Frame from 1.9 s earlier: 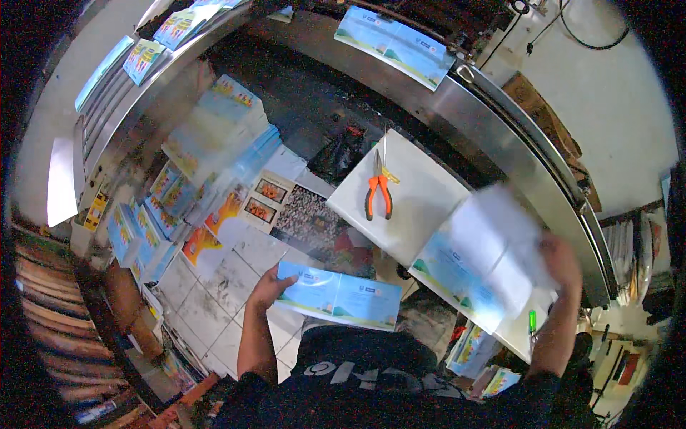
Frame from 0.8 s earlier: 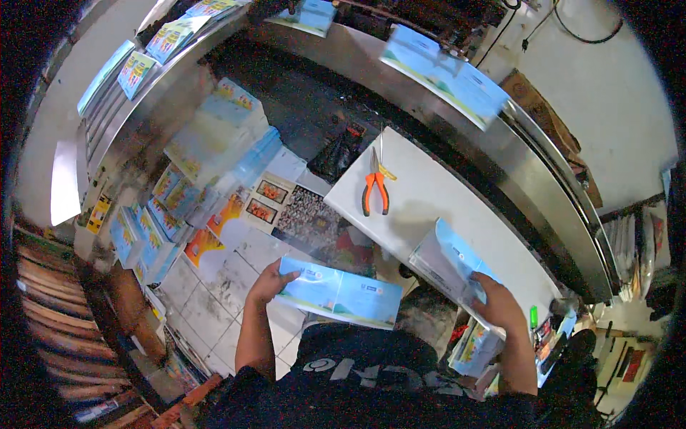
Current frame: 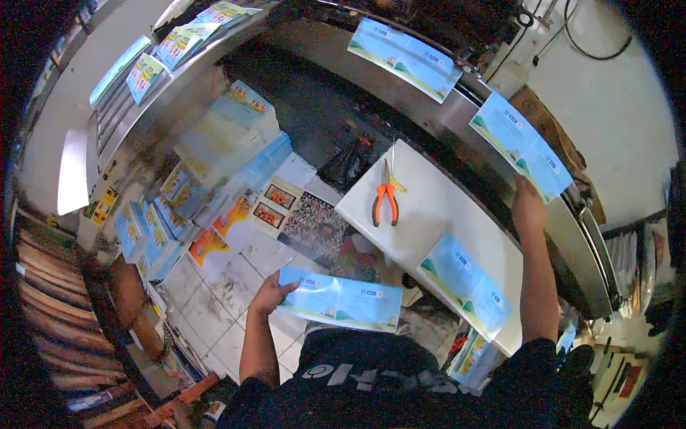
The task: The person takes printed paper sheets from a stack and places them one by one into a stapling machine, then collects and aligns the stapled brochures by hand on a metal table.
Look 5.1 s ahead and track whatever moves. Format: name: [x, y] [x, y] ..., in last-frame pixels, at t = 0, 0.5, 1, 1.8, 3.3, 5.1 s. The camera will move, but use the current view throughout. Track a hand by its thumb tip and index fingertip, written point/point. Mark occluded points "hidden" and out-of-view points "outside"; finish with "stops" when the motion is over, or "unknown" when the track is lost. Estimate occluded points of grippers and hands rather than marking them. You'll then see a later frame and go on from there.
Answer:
stack of blue printed sheets: [340, 300] [340, 302] [339, 302] [347, 298] [515, 267] hidden
folded blue printed sheet: [521, 145] [485, 112] [485, 112] [485, 112] hidden hidden
folded blue printed sheet: [466, 284] [463, 279] [578, 104] [369, 43] stops
left hand: [299, 284]/[298, 276] [300, 283]/[299, 275] [299, 284]/[299, 276] [301, 281]/[302, 274] [340, 274]/[340, 263] [210, 287]/[210, 276]
right hand: [519, 192]/[518, 176] [465, 316]/[473, 290] [591, 167]/[593, 137] [443, 300]/[456, 266] [520, 261]/[531, 244] outside

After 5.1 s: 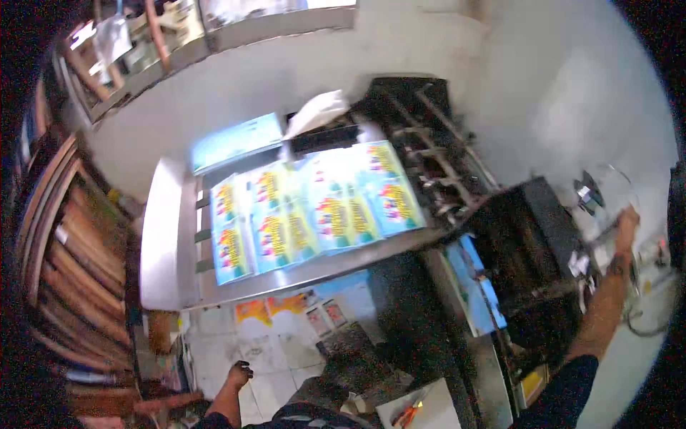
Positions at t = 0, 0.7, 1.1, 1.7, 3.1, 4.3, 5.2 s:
bunch of colorful brochures: [228, 231] [228, 231] [227, 227] [221, 238] [223, 236] [209, 232] [261, 209]
bunch of colorful brochures: [279, 217] [279, 217] [279, 217] [276, 209] [278, 181] [229, 227] [238, 223]
left hand: [249, 374]/[252, 367] [243, 331]/[237, 329] [236, 237]/[207, 224] [221, 249]/[220, 244] [224, 246]/[225, 239] [223, 239]/[224, 237] [247, 237]/[249, 231]
right hand: [616, 211]/[619, 199] [616, 315]/[620, 297] [374, 332]/[387, 310] [265, 245]/[269, 217] [289, 206]/[294, 204] [244, 253]/[247, 238] [251, 262]/[262, 247]

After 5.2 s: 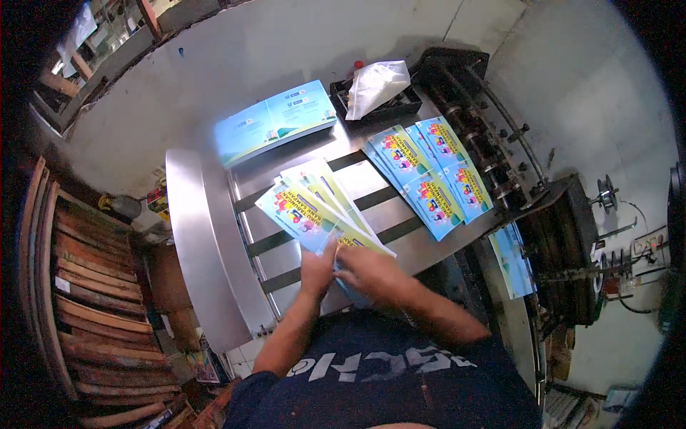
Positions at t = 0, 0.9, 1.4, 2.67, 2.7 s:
bunch of colorful brochures: [348, 206] [352, 205] [361, 209] [342, 250] [338, 248]
bunch of colorful brochures: [316, 223] [331, 232] [303, 213] [343, 259] [339, 257]
bunch of colorful brochures: [416, 180] [380, 179] [347, 228] [346, 267] [343, 265]
bunch of colorful brochures: [457, 167] [457, 167] [457, 159] [351, 278] [347, 277]
left hand: [331, 238]/[324, 227] [337, 238]/[334, 230] [339, 236]/[337, 228] [300, 322]/[272, 292] [307, 318]/[273, 290]
right hand: [345, 268]/[348, 246] [405, 205]/[406, 204] [454, 186]/[465, 171] [403, 264]/[409, 234] [398, 263]/[406, 231]

